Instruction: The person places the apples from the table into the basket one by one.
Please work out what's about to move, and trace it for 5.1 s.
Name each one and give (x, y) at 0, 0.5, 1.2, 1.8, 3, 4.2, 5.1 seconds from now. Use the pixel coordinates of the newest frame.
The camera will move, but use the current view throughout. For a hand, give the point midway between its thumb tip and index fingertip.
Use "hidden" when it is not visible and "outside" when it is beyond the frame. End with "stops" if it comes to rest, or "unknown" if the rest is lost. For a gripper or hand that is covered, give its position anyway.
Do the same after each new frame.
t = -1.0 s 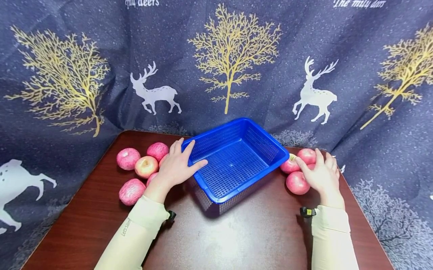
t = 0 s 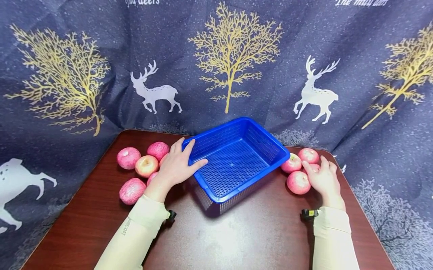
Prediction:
red apple: (315, 171) (315, 171) (315, 171) (316, 170) (315, 158) (268, 140) (252, 131)
left hand: (198, 150) (195, 148) (190, 146) stops
right hand: (316, 160) (314, 162) (311, 165) (316, 164) (316, 148) (265, 134) (247, 125)

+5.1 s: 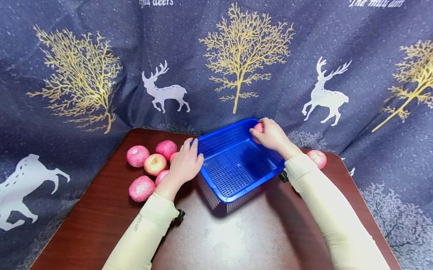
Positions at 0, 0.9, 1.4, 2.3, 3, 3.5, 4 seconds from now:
red apple: (261, 131) (254, 135) (252, 138) (247, 142) stops
right hand: (255, 126) (247, 129) (245, 136) (240, 137) stops

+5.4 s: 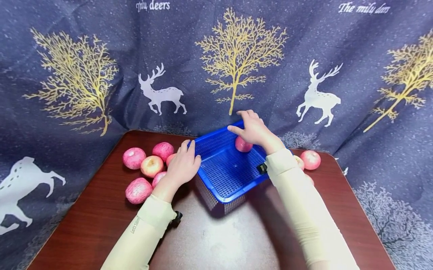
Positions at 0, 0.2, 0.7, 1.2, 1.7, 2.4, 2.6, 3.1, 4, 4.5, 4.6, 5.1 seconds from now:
right hand: (233, 120) (237, 119) (252, 121) (277, 130) (295, 142) (296, 160) (293, 165) (295, 168) (295, 174) (295, 175) (295, 174) (297, 178)

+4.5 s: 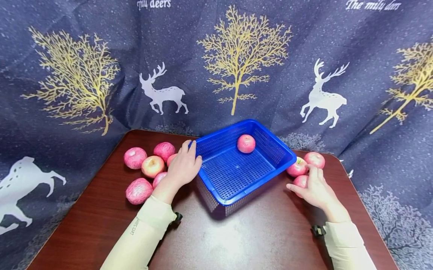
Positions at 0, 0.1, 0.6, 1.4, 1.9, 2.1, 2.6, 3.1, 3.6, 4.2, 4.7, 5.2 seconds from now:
red apple: (304, 186) (304, 186) (304, 186) (306, 186) (307, 185) (307, 186) (309, 184) (309, 183) (311, 181) (312, 176) (307, 160) (295, 145)
right hand: (298, 177) (299, 176) (300, 180) (298, 183) (299, 185) (300, 185) (302, 183) (303, 182) (305, 178) (304, 170) (301, 157) (289, 143)

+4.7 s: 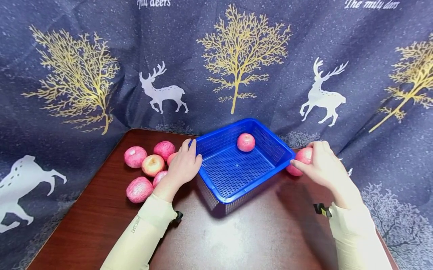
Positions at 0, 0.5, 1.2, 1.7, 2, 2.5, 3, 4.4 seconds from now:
red apple: (306, 158) (295, 143) (276, 133) (267, 129) (260, 129) (249, 130) (241, 133) (232, 143)
right hand: (301, 155) (289, 142) (269, 131) (261, 127) (254, 127) (243, 130) (234, 133) (224, 142)

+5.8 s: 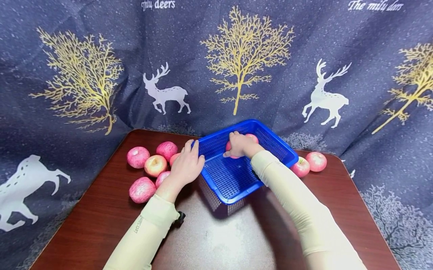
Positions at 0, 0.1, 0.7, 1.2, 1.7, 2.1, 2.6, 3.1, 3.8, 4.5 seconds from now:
right hand: (227, 147) (227, 147) (227, 149) (227, 149) (228, 145) (229, 142) (229, 136) (234, 133) (254, 132) (277, 136)

